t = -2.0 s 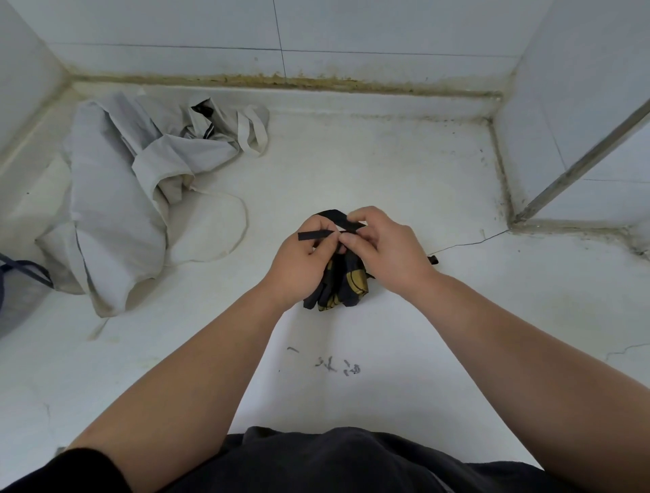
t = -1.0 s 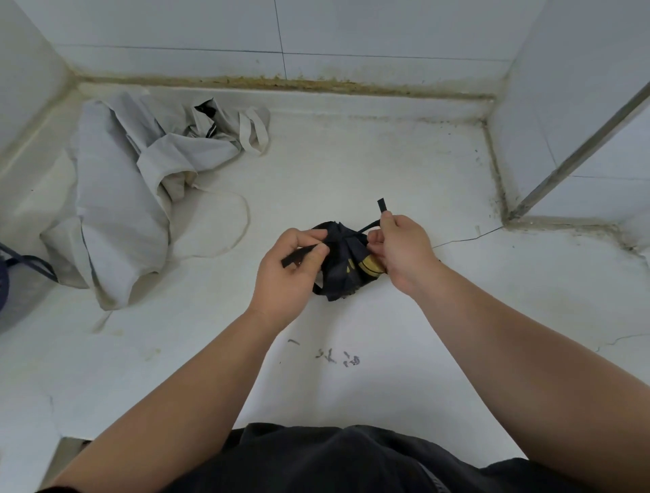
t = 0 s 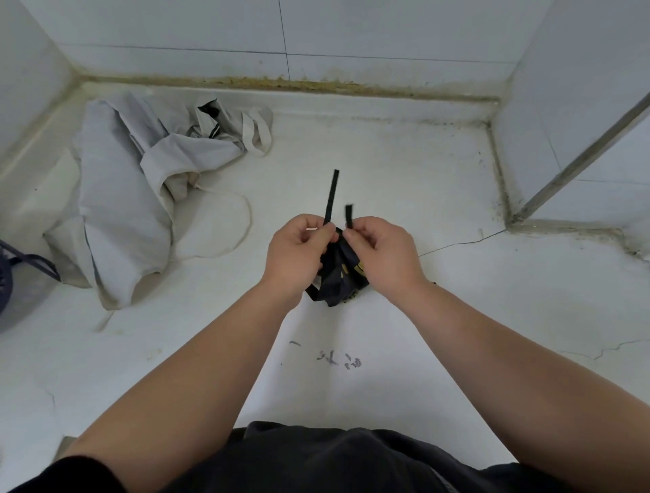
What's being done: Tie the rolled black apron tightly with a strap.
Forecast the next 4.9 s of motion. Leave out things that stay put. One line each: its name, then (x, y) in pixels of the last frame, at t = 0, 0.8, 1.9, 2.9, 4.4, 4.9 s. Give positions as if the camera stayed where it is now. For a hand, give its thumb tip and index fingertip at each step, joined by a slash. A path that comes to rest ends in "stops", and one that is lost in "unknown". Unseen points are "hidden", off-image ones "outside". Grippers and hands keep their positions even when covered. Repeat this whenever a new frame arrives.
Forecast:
rolled black apron with yellow print: (338, 271) (344, 274) (341, 269) (330, 252) outside hidden
left hand: (330, 224)/(333, 231) (336, 242)/(339, 226) (314, 249)/(318, 249) (305, 248)/(304, 218) unknown
right hand: (348, 225)/(342, 233) (352, 229)/(363, 251) (361, 231)/(350, 229) (332, 282)/(359, 214) unknown

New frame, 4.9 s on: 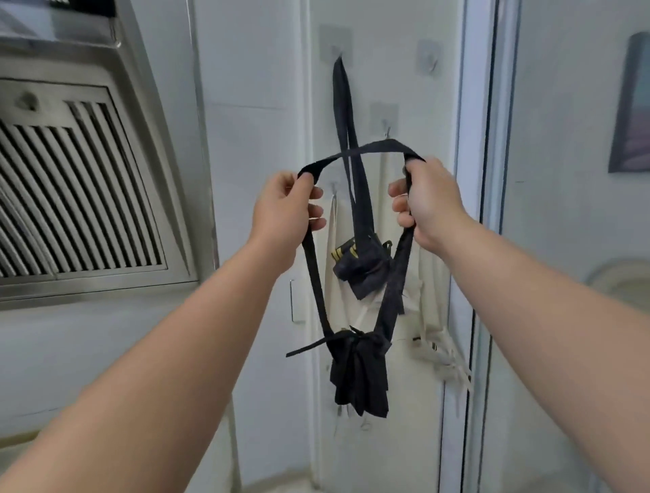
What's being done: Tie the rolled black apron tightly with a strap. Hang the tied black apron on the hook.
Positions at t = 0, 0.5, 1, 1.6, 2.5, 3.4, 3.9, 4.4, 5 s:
rolled black apron with yellow print: (360, 371) (429, 232) (452, 208) (437, 247) (437, 247) hidden hidden hidden hidden
left hand: (305, 176)/(310, 183) (383, 63)/(384, 86) (409, 71)/(420, 68) (428, 105)/(428, 91) (129, 272)/(150, 258) outside outside outside outside
right hand: (408, 175)/(401, 176) (471, 47)/(467, 71) (451, 61)/(446, 72) (457, 93)/(443, 88) (209, 263)/(210, 281) outside outside outside outside

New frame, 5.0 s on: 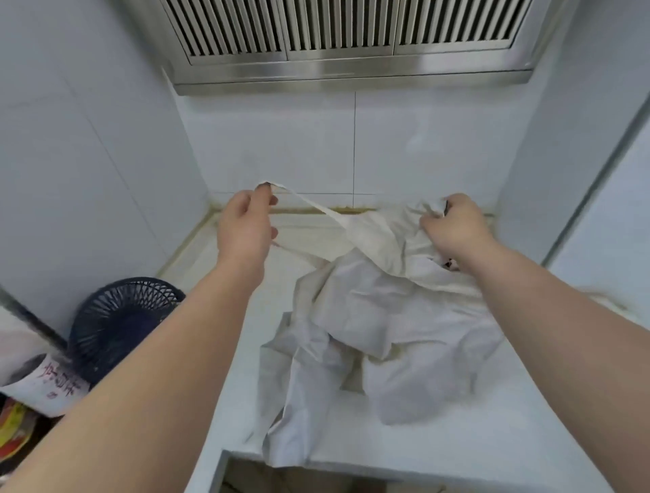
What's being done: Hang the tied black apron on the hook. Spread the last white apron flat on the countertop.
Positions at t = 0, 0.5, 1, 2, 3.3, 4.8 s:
white apron with utensil print: (371, 320) (402, 432) outside hidden outside outside
left hand: (269, 182)/(280, 201) (529, 298)/(519, 313) (637, 441)/(542, 294) outside outside outside/(356, 475)
right hand: (424, 212)/(432, 210) (393, 269)/(398, 257) outside outside outside outside

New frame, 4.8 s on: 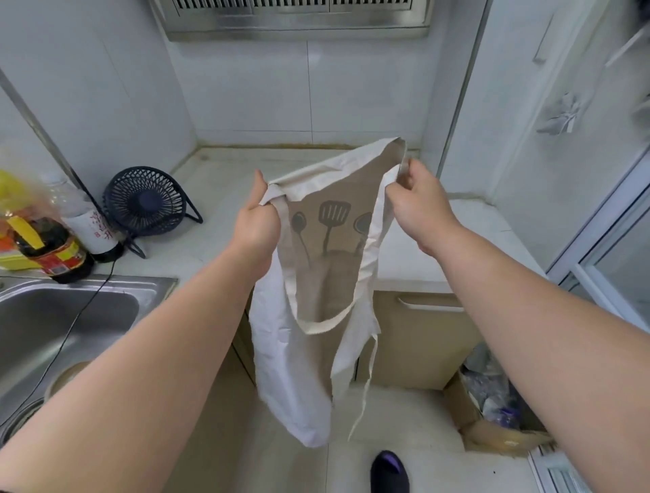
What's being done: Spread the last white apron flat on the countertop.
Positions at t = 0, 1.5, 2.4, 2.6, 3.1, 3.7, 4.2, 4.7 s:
white apron with utensil print: (317, 290) (335, 207) (333, 205) (326, 208) (324, 227) (305, 223) (307, 225) (310, 226)
left hand: (274, 202)/(261, 169) (317, 163)/(313, 166) (305, 164)/(306, 166) (289, 179)/(290, 180) (259, 236)/(231, 232) (239, 202)/(231, 205) (233, 241)/(229, 239) (242, 229)/(247, 211)
right hand: (389, 182)/(381, 172) (354, 163)/(361, 168) (363, 158)/(365, 162) (327, 178)/(332, 180) (298, 241)/(304, 222) (283, 250)/(299, 230) (288, 263)/(297, 246) (289, 287)/(292, 260)

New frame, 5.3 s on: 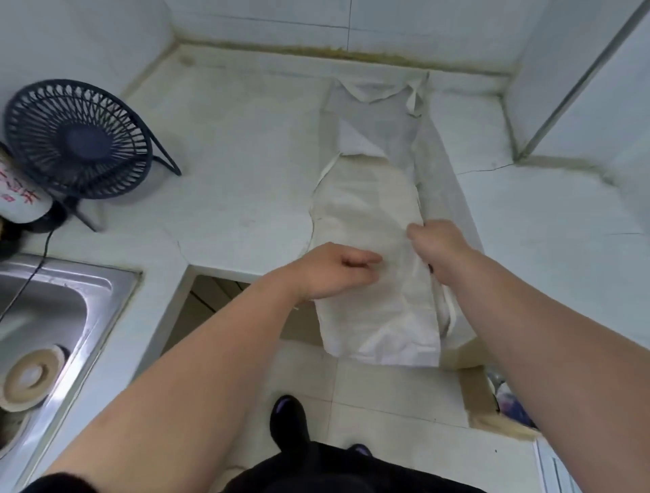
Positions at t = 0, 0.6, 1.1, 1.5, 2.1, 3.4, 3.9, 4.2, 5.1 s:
white apron with utensil print: (384, 224) (378, 231) (370, 216) (361, 209) (363, 202) (360, 194) (373, 202) stops
left hand: (374, 273)/(380, 255) (308, 250)/(299, 254) (294, 232)/(285, 214) (298, 167)/(310, 168) (311, 176)/(309, 159) (354, 180)/(351, 170) (380, 192)/(367, 166) (381, 191)/(369, 166) (407, 208)/(399, 183)
right hand: (410, 232)/(408, 239) (379, 248)/(389, 263) (368, 228)/(385, 224) (339, 182)/(340, 156) (368, 154)/(371, 161) (358, 152)/(369, 165) (377, 177)/(389, 157) (378, 176)/(389, 156) (430, 208)/(433, 191)

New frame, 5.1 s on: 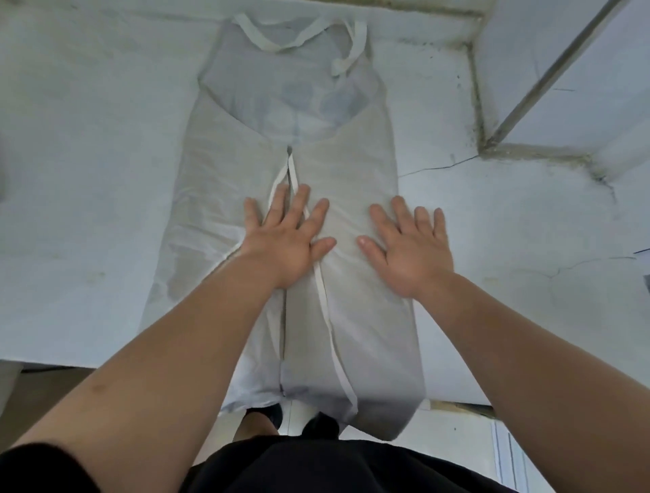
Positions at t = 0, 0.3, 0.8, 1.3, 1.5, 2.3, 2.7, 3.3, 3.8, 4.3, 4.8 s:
white apron with utensil print: (289, 219) (290, 220) (279, 248) (279, 261) (272, 262) (280, 224) (295, 213) (291, 207) (287, 210) (285, 214) (277, 249)
left hand: (331, 233)/(323, 194) (343, 247)/(336, 224) (308, 331)/(306, 280) (190, 325)/(186, 283) (162, 330)/(164, 306) (226, 95)/(229, 80) (324, 217)/(294, 206) (165, 109)/(166, 117) (210, 209)/(216, 192) (93, 210)/(51, 180) (154, 337)/(162, 311)
right hand: (362, 234)/(371, 202) (357, 240)/(360, 209) (338, 350)/(358, 297) (310, 334)/(334, 325) (318, 329)/(318, 354) (337, 93)/(331, 101) (372, 145)/(367, 144) (286, 204)/(313, 180) (271, 206)/(299, 172) (262, 229)/(287, 212) (334, 326)/(331, 296)

